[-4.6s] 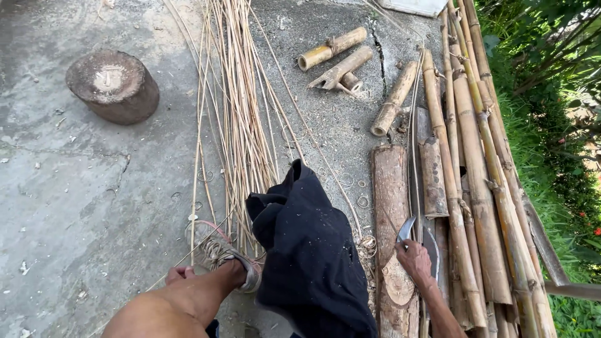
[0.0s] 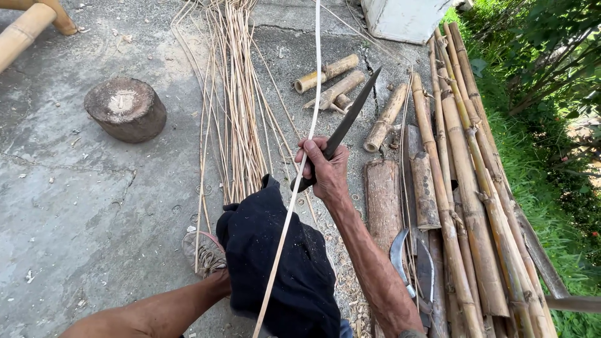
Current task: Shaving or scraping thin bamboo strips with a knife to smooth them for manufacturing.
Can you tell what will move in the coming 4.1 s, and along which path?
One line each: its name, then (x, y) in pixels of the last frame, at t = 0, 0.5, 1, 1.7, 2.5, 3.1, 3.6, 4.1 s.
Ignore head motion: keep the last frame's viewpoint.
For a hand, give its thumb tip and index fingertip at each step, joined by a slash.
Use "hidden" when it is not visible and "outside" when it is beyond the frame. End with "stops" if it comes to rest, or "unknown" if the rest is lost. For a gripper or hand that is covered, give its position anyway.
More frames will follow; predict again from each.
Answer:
long knife with dark handle: (338, 134) (346, 98) (314, 129) (280, 209) (266, 224) (271, 221) (274, 223) (271, 232)
long thin bamboo strip: (302, 169) (304, 151) (257, 187) (272, 182) (285, 168) (287, 166) (290, 176) (285, 181)
right hand: (308, 142)/(302, 145) (315, 99)/(309, 103) (314, 129)/(309, 139) (284, 215)/(300, 222) (276, 233)/(291, 236) (283, 227)/(297, 229) (285, 231)/(299, 234) (281, 238)/(296, 238)

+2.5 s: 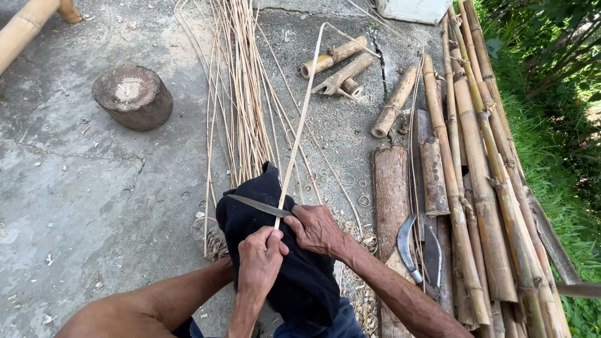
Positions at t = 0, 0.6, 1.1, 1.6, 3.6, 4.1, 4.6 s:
long knife with dark handle: (275, 211) (281, 208) (284, 210) (280, 219) (287, 209) (303, 193) (284, 217)
long thin bamboo strip: (294, 155) (296, 153) (299, 163) (294, 168) hidden hidden (295, 198)
left hand: (277, 231)/(282, 235) (282, 233)/(287, 238) (285, 238)/(292, 241) (283, 258)/(289, 257) unknown
right hand: (286, 219)/(301, 223) (292, 214)/(306, 216) (294, 218)/(308, 221) (291, 225)/(306, 224) (298, 215)/(312, 224) (313, 200)/(321, 223) (298, 221)/(314, 226)

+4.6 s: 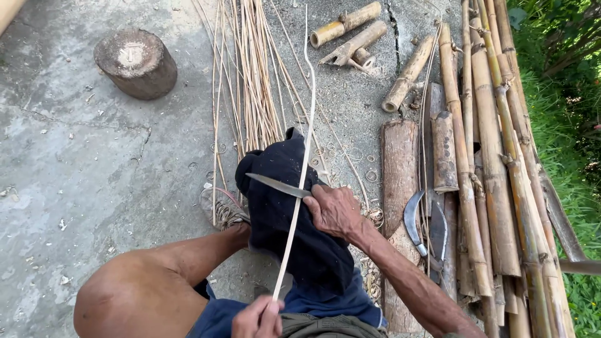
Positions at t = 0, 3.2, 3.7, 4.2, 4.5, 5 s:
long knife with dark handle: (293, 192) (365, 172) (292, 174) (292, 178) (285, 187) (292, 177)
long thin bamboo strip: (303, 174) (246, 126) (309, 128) (305, 142) (301, 117) (304, 132)
left hand: (278, 287)/(286, 291) (276, 250)/(284, 256) (285, 236)/(290, 231) (279, 237)/(286, 240) (290, 201)/(296, 207) (293, 231)/(298, 234)
right hand: (307, 196)/(322, 202) (371, 176)/(357, 195) (304, 182)/(315, 194) (303, 182)/(313, 199) (301, 192)/(313, 198) (304, 189)/(314, 196)

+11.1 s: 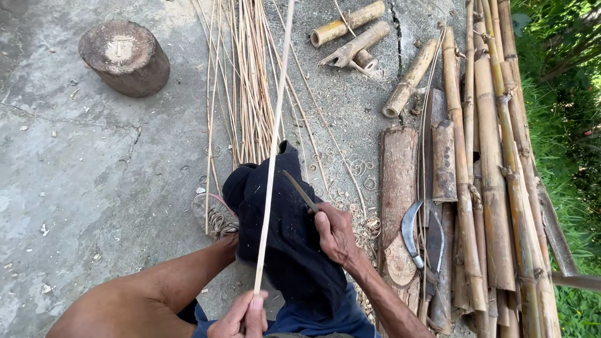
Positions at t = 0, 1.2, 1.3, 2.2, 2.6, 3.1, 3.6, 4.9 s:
long knife with dark handle: (308, 200) (287, 192) (288, 190) (275, 196) (273, 197) (280, 200) stops
long thin bamboo strip: (274, 150) (294, 138) (293, 135) (291, 131) (286, 137) (295, 147) (292, 149) hidden
left hand: (257, 327)/(256, 314) (289, 221)/(288, 227) (285, 239)/(287, 235) (280, 220)/(282, 223) (275, 229)/(282, 234) (276, 260)/(283, 258) (279, 243)/(281, 243) unknown
right hand: (319, 212)/(311, 214) (299, 201)/(307, 209) (298, 198)/(307, 207) (288, 203)/(303, 207) (286, 204)/(301, 207) (293, 208)/(308, 211) (288, 213)/(304, 216) (289, 215)/(303, 217)

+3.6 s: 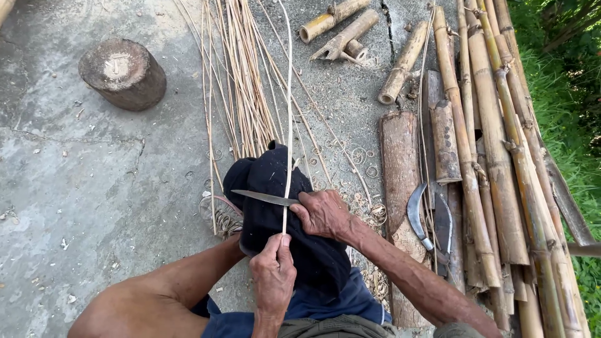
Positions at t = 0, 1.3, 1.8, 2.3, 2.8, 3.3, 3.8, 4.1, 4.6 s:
long knife with dark handle: (280, 201) (280, 199) (285, 202) (293, 181) (347, 173) (294, 197) (282, 202) stops
long thin bamboo strip: (290, 146) hidden hidden (299, 194) (299, 176) (297, 140) (289, 145) (294, 143) (290, 149)
right hand: (292, 208)/(309, 210) (294, 210)/(309, 212) (298, 207)/(307, 210) (300, 185)/(308, 194) (353, 171)/(335, 188) (304, 201)/(316, 207) (296, 206)/(309, 211) (296, 213)/(309, 216) (294, 213)/(308, 216)

